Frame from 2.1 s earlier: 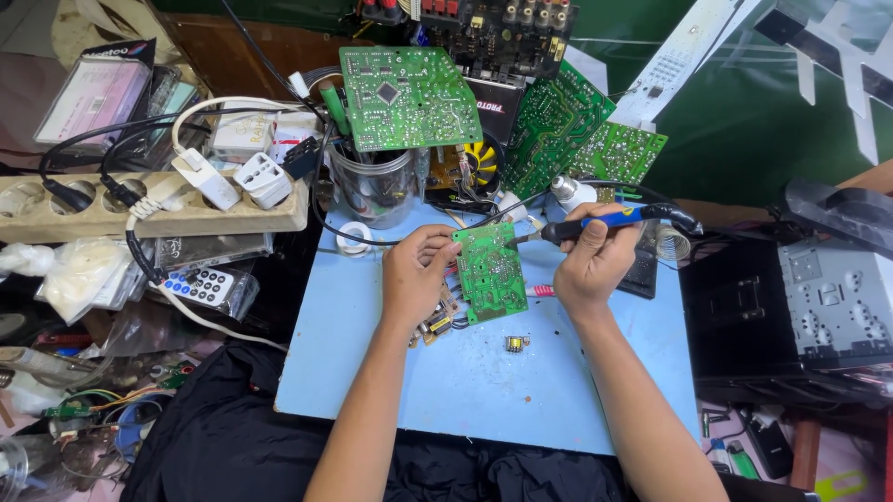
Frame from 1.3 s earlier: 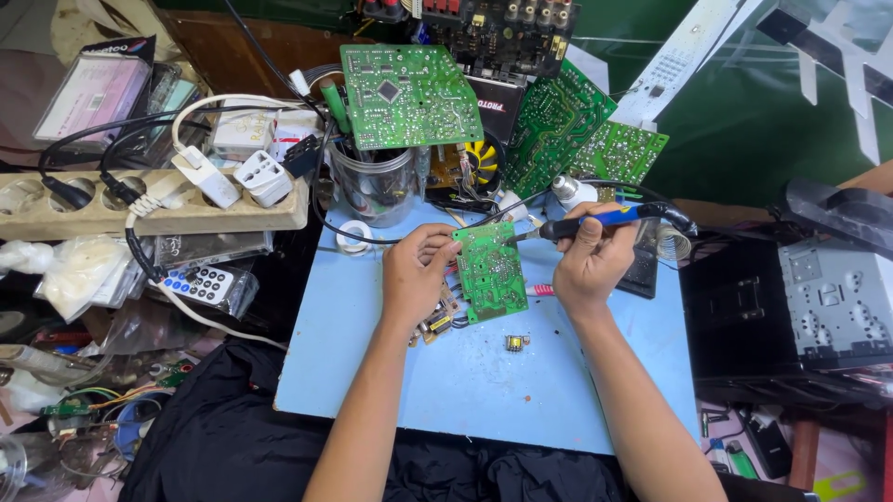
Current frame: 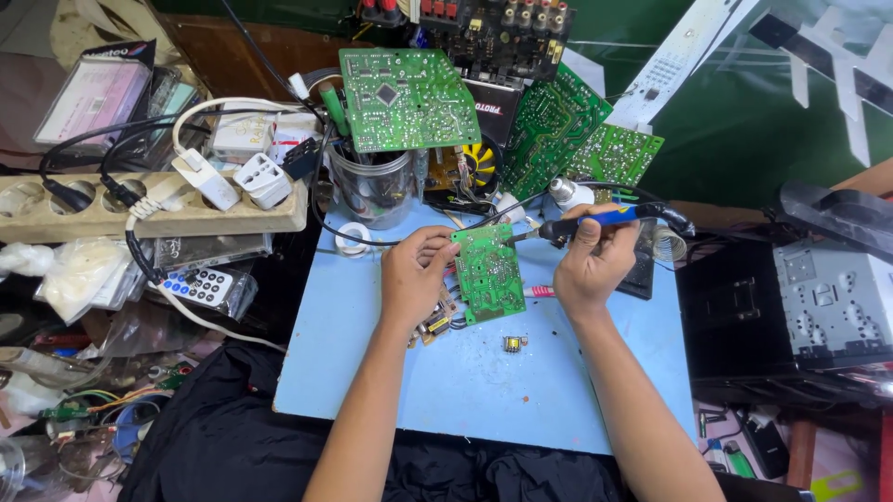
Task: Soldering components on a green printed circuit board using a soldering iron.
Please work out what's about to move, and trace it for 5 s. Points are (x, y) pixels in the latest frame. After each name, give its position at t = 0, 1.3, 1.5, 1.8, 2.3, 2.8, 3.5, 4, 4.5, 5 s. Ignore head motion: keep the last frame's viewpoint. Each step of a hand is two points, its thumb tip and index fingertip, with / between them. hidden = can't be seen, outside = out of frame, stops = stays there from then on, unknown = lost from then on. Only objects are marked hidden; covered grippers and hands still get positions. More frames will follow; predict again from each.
blue and black soldering iron: (587, 222) (587, 239) (586, 241) (589, 238) (584, 236) (588, 237) (587, 237) (584, 239) (583, 238) (602, 223)
small green circuit board: (488, 273) (504, 281) stops
left hand: (454, 244)/(453, 233) (624, 236)/(621, 230) (621, 234)/(623, 231) (636, 239)/(633, 222) (624, 235)/(622, 222) (628, 242)/(624, 224) (621, 239)/(624, 227) (623, 241)/(621, 225) (616, 243)/(615, 230) (471, 241)/(466, 239)
right hand: (594, 218)/(587, 214) (614, 218)/(590, 214) (616, 218)/(593, 213) (612, 218)/(590, 211) (609, 217)/(585, 214) (603, 219)/(589, 215) (606, 221)/(593, 213) (600, 219)/(588, 215) (595, 218)/(579, 219) (603, 218)/(600, 213)

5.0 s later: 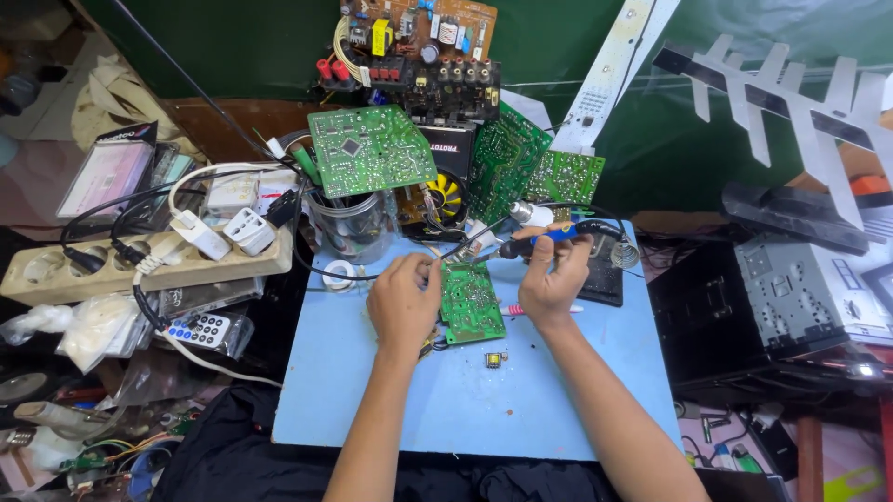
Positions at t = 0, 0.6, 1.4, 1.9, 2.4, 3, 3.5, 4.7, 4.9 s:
blue and black soldering iron: (547, 238) (550, 240) (550, 243) (540, 248) (553, 254) stops
small green circuit board: (470, 303) (474, 300) (464, 285) stops
left hand: (438, 267)/(434, 265) (446, 284)/(441, 264) (436, 273)/(428, 257) stops
right hand: (545, 234)/(545, 230) (545, 237)/(549, 231) (543, 238)/(551, 230) (511, 249)/(539, 235) (526, 254)/(547, 248) (517, 256)/(534, 251) (521, 254)/(536, 248) stops

